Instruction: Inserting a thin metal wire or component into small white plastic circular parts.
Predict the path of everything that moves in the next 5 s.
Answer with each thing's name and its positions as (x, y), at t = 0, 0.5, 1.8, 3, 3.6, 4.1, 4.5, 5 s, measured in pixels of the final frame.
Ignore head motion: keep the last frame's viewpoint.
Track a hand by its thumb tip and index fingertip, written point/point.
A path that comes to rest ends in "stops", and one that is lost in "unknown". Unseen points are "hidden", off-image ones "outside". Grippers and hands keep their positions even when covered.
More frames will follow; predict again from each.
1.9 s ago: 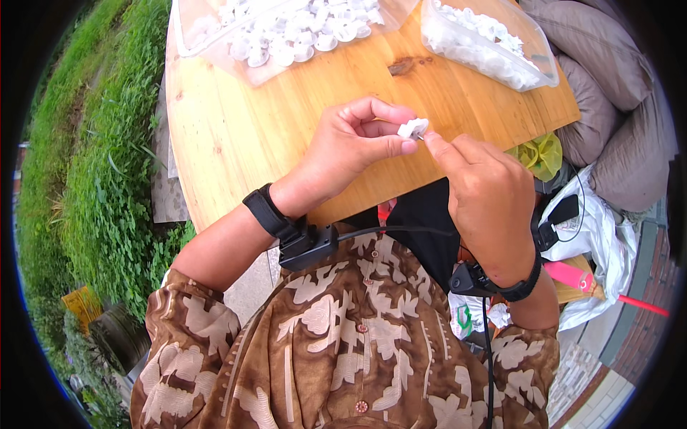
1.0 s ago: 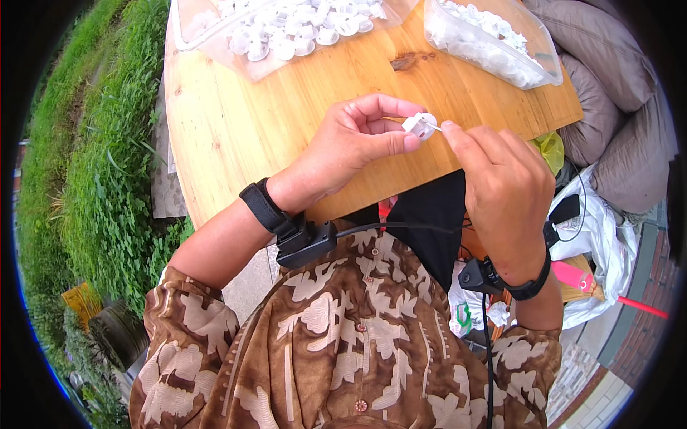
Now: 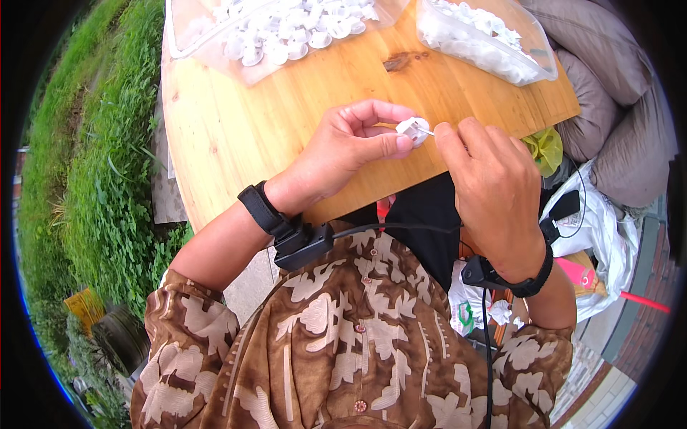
thin metal pick tool: (429, 133) (438, 129) (420, 138) (421, 140) (416, 142) (426, 147) (417, 141) (430, 147)
right hand: (459, 152)/(455, 141) (477, 154)/(456, 127) (464, 164)/(436, 138) (463, 175)/(434, 138) (455, 171)/(429, 136) (450, 166)/(426, 136) (445, 161)/(424, 135) (453, 167)/(434, 139)

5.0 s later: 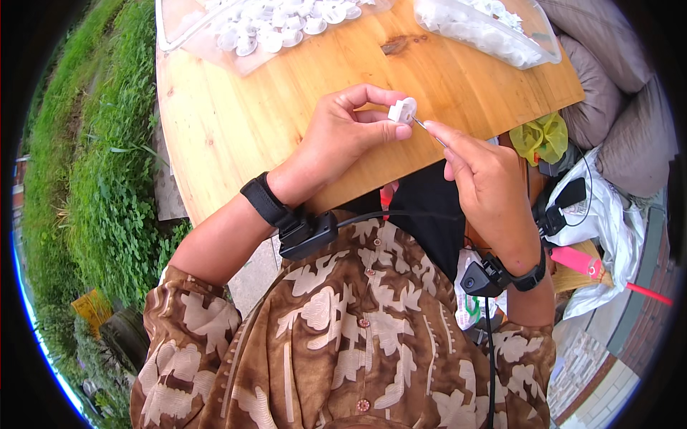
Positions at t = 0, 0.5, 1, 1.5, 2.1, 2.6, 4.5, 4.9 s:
white round plastic part: (403, 110) (404, 111) (405, 111) (409, 122) (414, 125) (412, 114) (401, 113) (398, 113)
thin metal pick tool: (432, 132) (429, 134) (431, 137) (438, 109) (442, 102) (442, 94) (417, 141) (414, 139)
left hand: (406, 127)/(403, 103) (407, 127)/(403, 104) (405, 129)/(405, 104) (409, 132)/(415, 113) (405, 136)/(412, 122) (406, 127)/(415, 107) (396, 128)/(401, 107) (393, 129)/(398, 105)
right hand: (456, 152)/(435, 124) (450, 150)/(428, 121) (453, 157)/(430, 124) (424, 128)/(426, 87) (420, 123)/(422, 111) (437, 114)/(432, 109) (428, 154)/(413, 129) (427, 151)/(412, 130)

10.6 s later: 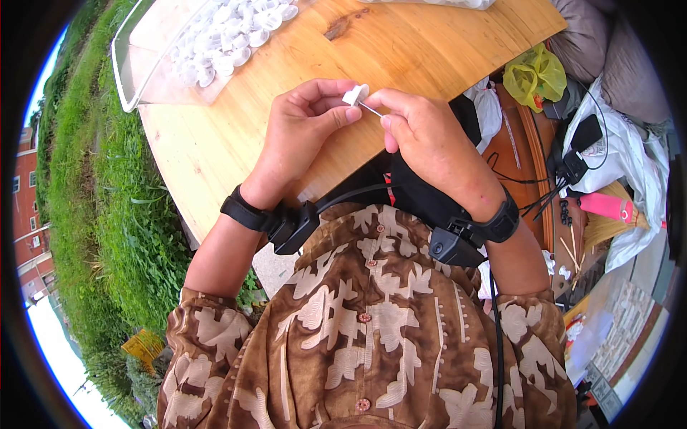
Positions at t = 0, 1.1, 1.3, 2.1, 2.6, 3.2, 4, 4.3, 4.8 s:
thin metal pick tool: (376, 113) hidden hidden (385, 97) (386, 98) hidden hidden (405, 82) (368, 65)
left hand: (354, 109)/(355, 87) (357, 112)/(358, 89) (353, 110)/(355, 86) (344, 97)/(350, 70) (351, 100)/(351, 74) (355, 110)/(359, 85) (351, 100)/(357, 74) (354, 104)/(363, 77) (349, 101)/(354, 68)
right hand: (388, 118)/(372, 105) (399, 117)/(387, 109) (408, 116)/(389, 103) (415, 110)/(375, 81) (414, 113)/(383, 93) (413, 120)/(389, 103) (419, 104)/(384, 81) (398, 107)/(387, 69) (367, 86)/(363, 73)

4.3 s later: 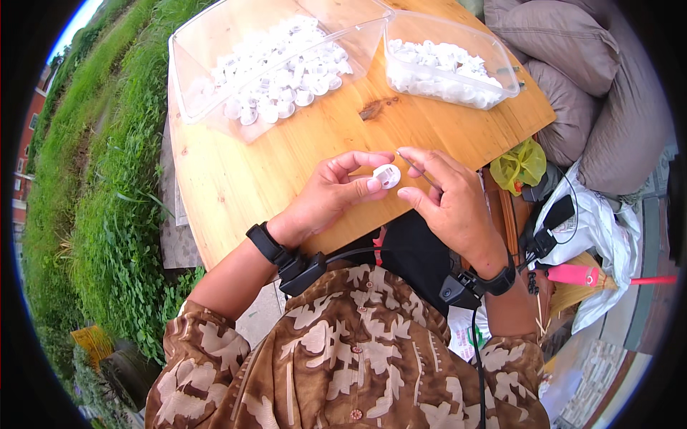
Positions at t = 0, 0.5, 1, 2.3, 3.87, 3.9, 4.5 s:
white round plastic part: (386, 176) (386, 174) (327, 3) hidden hidden hidden hidden
thin metal pick tool: (420, 172) (396, 153) outside (414, 142) (415, 146) (413, 150) (406, 162)
white round plastic part: hidden hidden hidden (392, 167) (380, 162) stops
left hand: (377, 180)/(386, 159) (378, 179)/(384, 152) (380, 175)/(388, 152) (384, 179)/(389, 158) (374, 169)/(374, 155) (374, 170)/(375, 156) (370, 162)/(371, 149)
right hand: (411, 190)/(409, 160) (392, 170)/(389, 158) outside (400, 164)/(403, 157) (402, 165)/(402, 149) (400, 165)/(399, 150) (412, 172)/(402, 153)

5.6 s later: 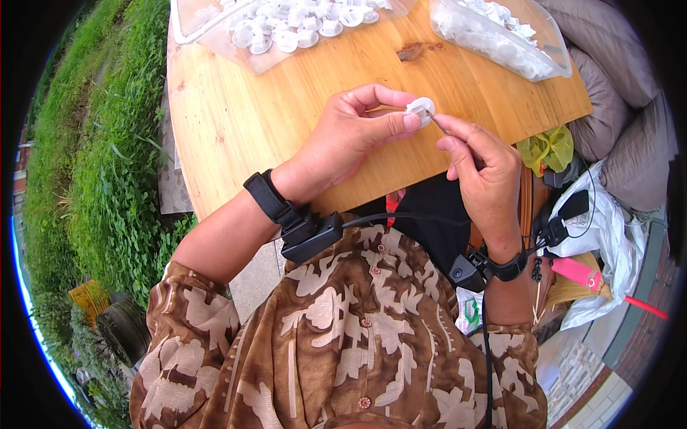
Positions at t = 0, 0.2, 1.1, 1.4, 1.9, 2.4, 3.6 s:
thin metal pick tool: (445, 132) (446, 134) (441, 126) (436, 122) (439, 125) (436, 131) (449, 127)
white round plastic part: (421, 110) (422, 112) (426, 121) (426, 121) (428, 125) (426, 132) (430, 121)
left hand: (411, 119)/(416, 103) (413, 123)/(416, 107) (417, 126)/(423, 112) (421, 129)/(421, 117) (419, 125)/(425, 117) (417, 135)/(424, 123) (417, 126)/(427, 105)
right hand: (451, 141)/(441, 119) (452, 144)/(443, 121) (474, 144)/(455, 124) (477, 147)/(454, 120) (482, 149)/(462, 123) (465, 152)/(462, 142) (469, 147)/(461, 129)

